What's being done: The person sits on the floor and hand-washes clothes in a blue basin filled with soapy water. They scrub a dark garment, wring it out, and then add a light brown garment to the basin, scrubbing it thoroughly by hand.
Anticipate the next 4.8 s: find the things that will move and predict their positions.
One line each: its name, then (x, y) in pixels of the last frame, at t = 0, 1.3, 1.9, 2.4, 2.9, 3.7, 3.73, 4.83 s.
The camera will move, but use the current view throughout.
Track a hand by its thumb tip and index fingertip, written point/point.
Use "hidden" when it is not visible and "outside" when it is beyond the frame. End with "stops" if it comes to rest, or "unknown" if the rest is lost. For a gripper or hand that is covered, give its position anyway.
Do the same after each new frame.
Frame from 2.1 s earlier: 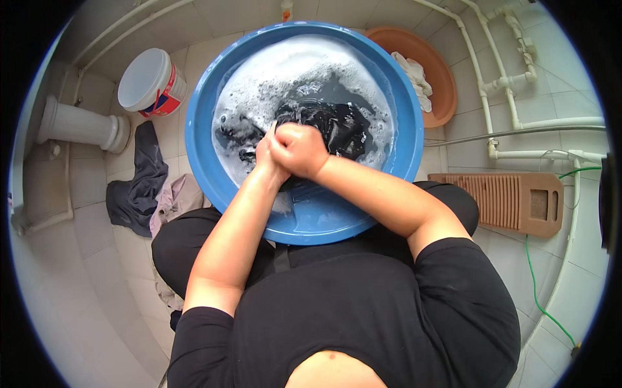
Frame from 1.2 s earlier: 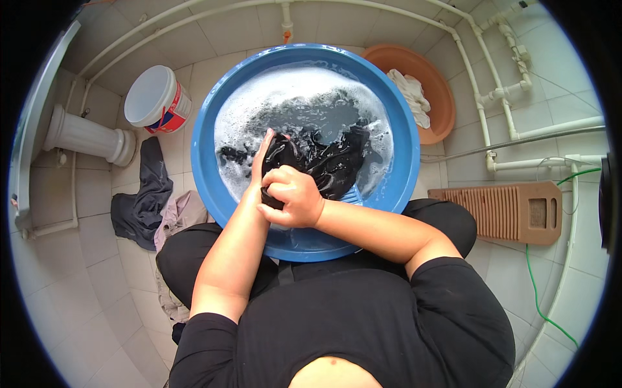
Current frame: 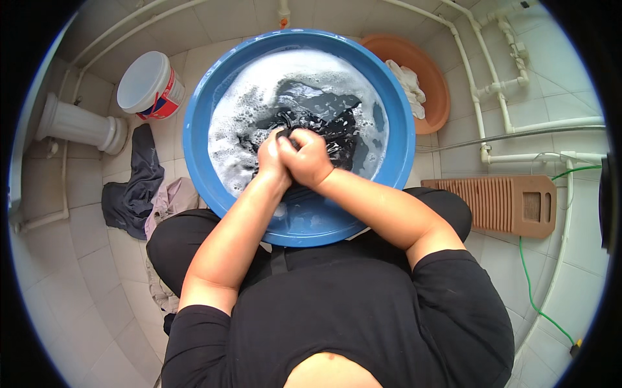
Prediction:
black garment: (316, 138) (295, 154) (322, 145) (294, 155) (304, 148) (307, 151) (308, 150) (299, 140)
left hand: (280, 127)/(288, 133) (262, 112)/(273, 111) (276, 122)/(286, 131) (248, 122)/(266, 119) (263, 115)/(281, 119) (284, 112)/(291, 106) (277, 115)/(274, 107) (268, 137)/(257, 130)
right hand: (279, 141)/(289, 148) (301, 122)/(305, 114) (271, 141)/(282, 149) (302, 115)/(312, 105) (267, 162)/(280, 154) (327, 88)/(340, 86) (332, 91)/(344, 87) (294, 119)/(295, 98)

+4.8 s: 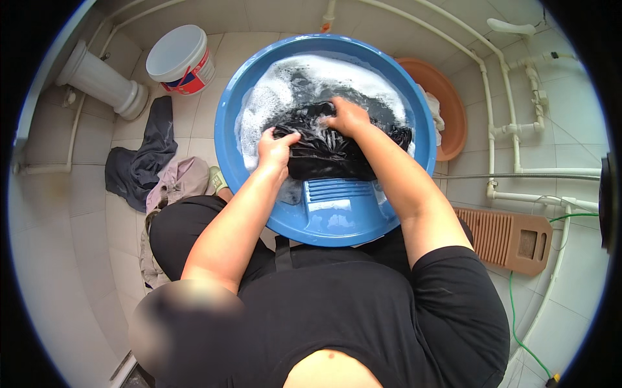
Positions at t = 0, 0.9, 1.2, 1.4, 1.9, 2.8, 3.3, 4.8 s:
black garment: (326, 144) (354, 147) (336, 142) (329, 145) (346, 143) (327, 134) (325, 136) (345, 111)
left hand: (298, 134)/(287, 126) (298, 120)/(314, 130) (296, 114)/(295, 112) (286, 122)/(271, 121) (295, 115)/(300, 114) (300, 120)/(272, 101) (302, 127)/(296, 122) (325, 83)/(341, 72)
right hand: (324, 122)/(328, 103) (295, 150)/(306, 155) (338, 98)/(352, 99) (328, 123)/(344, 111) (285, 165)/(293, 160) (323, 110)/(338, 91) (307, 119)/(321, 100) (390, 113)/(366, 118)

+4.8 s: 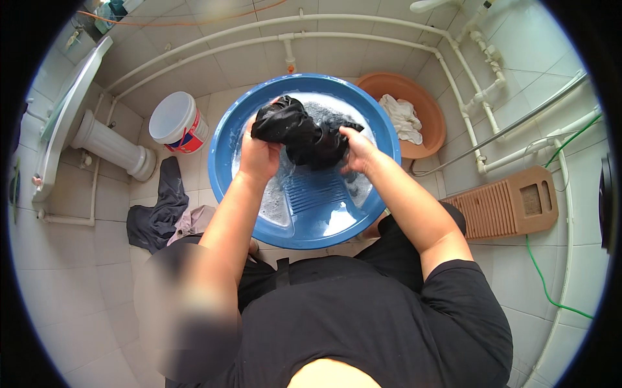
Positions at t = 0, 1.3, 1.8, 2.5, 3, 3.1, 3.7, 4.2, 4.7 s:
black garment: (306, 134) (302, 182) (314, 181) (391, 112) hidden hidden hidden hidden hidden
beige jacket: hidden hidden hidden hidden hidden hidden (197, 281) (198, 287) (185, 285)
left hand: (267, 114)/(278, 103) (285, 155)/(297, 154) (289, 163)/(299, 163) (299, 173)/(303, 168) (252, 152)/(250, 143) (215, 147)/(215, 139) (202, 274)/(194, 276) (189, 298)/(181, 300) (156, 296)/(160, 291)
right hand: (343, 124)/(328, 136) (291, 176)/(291, 173) (326, 146)/(312, 155) (414, 103)/(400, 105) (376, 101)/(366, 104) (344, 122)/(341, 120) (297, 172)/(293, 165) (276, 179)/(272, 175) (290, 175)/(287, 172)

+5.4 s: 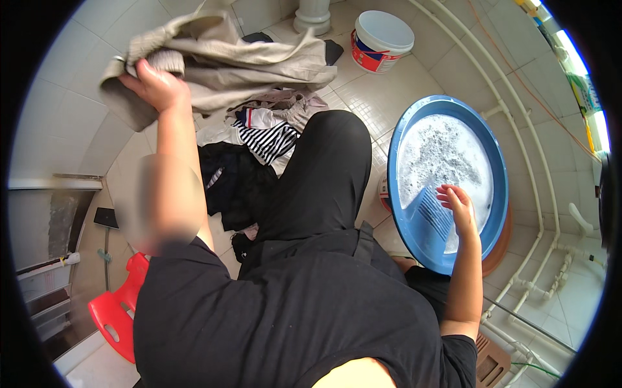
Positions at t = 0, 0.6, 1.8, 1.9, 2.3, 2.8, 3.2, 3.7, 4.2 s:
light brown trousers: (299, 105) (299, 105) (303, 113) (296, 82) (358, 57) (383, 12) (528, 122) (451, 173) (451, 175)
beige jacket: (224, 66) (235, 64) (299, 84) stops
left hand: (143, 63)/(127, 63) (188, 34)/(193, 28) (282, 109)/(280, 109) (291, 49)/(295, 47) outside unknown
right hand: (449, 189)/(442, 186) (441, 169)/(433, 166) (436, 184)/(429, 183) (434, 178)/(427, 177) (417, 129)/(415, 117) outside unknown

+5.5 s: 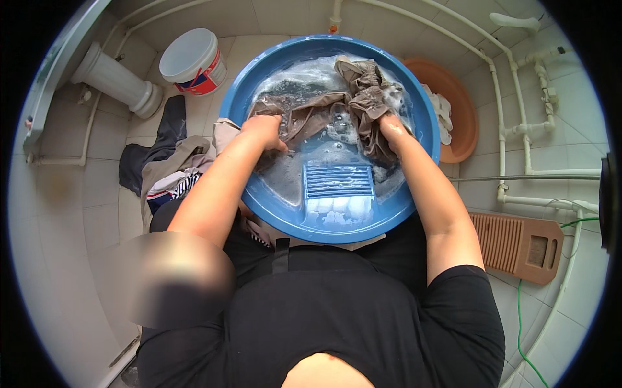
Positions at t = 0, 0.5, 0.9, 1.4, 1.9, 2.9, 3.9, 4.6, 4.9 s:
light brown trousers: (335, 109) (321, 120) (315, 118) (339, 102) (346, 100) (330, 122) (347, 136) (344, 148) (319, 147)
left hand: (285, 150)/(278, 122) (225, 162)/(223, 116) (222, 136)/(224, 121) (286, 124)/(279, 107) (291, 134)/(284, 119) (327, 128)/(318, 119) (272, 148)/(270, 146) (303, 122)/(318, 117) (308, 133)/(332, 128)
right hand: (375, 111)/(367, 114) (405, 109)/(402, 106) (378, 122)/(383, 114) (334, 138)/(327, 123) (315, 130)/(314, 111) (320, 201)/(311, 192) (419, 97)/(398, 98) (392, 115)/(393, 115) (335, 154)/(339, 117)

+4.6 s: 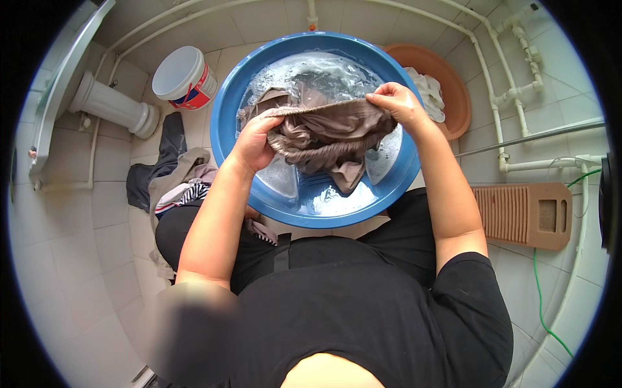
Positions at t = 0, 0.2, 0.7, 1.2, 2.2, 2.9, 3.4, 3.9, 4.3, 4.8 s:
light brown trousers: (326, 134) (298, 135) (299, 141) (308, 141) (314, 141) (310, 145) (308, 144) (308, 147) (317, 143) (311, 146)
left hand: (282, 115)/(295, 108) (285, 123)/(307, 115) (277, 131)/(286, 121) (271, 115)/(283, 111) (284, 139)/(282, 120) (270, 114)/(281, 106) (272, 115)/(281, 110) (274, 127)/(271, 117) (294, 143)/(288, 123) (302, 136)/(300, 120)
right hand: (366, 95)/(370, 95) (315, 140)/(315, 105) (322, 147)/(315, 118) (324, 136)/(317, 115) (327, 119)/(313, 118) (323, 140)/(317, 117) (322, 136)/(311, 121) (320, 128)/(308, 124) (329, 109)/(316, 107) (329, 128)/(329, 116)

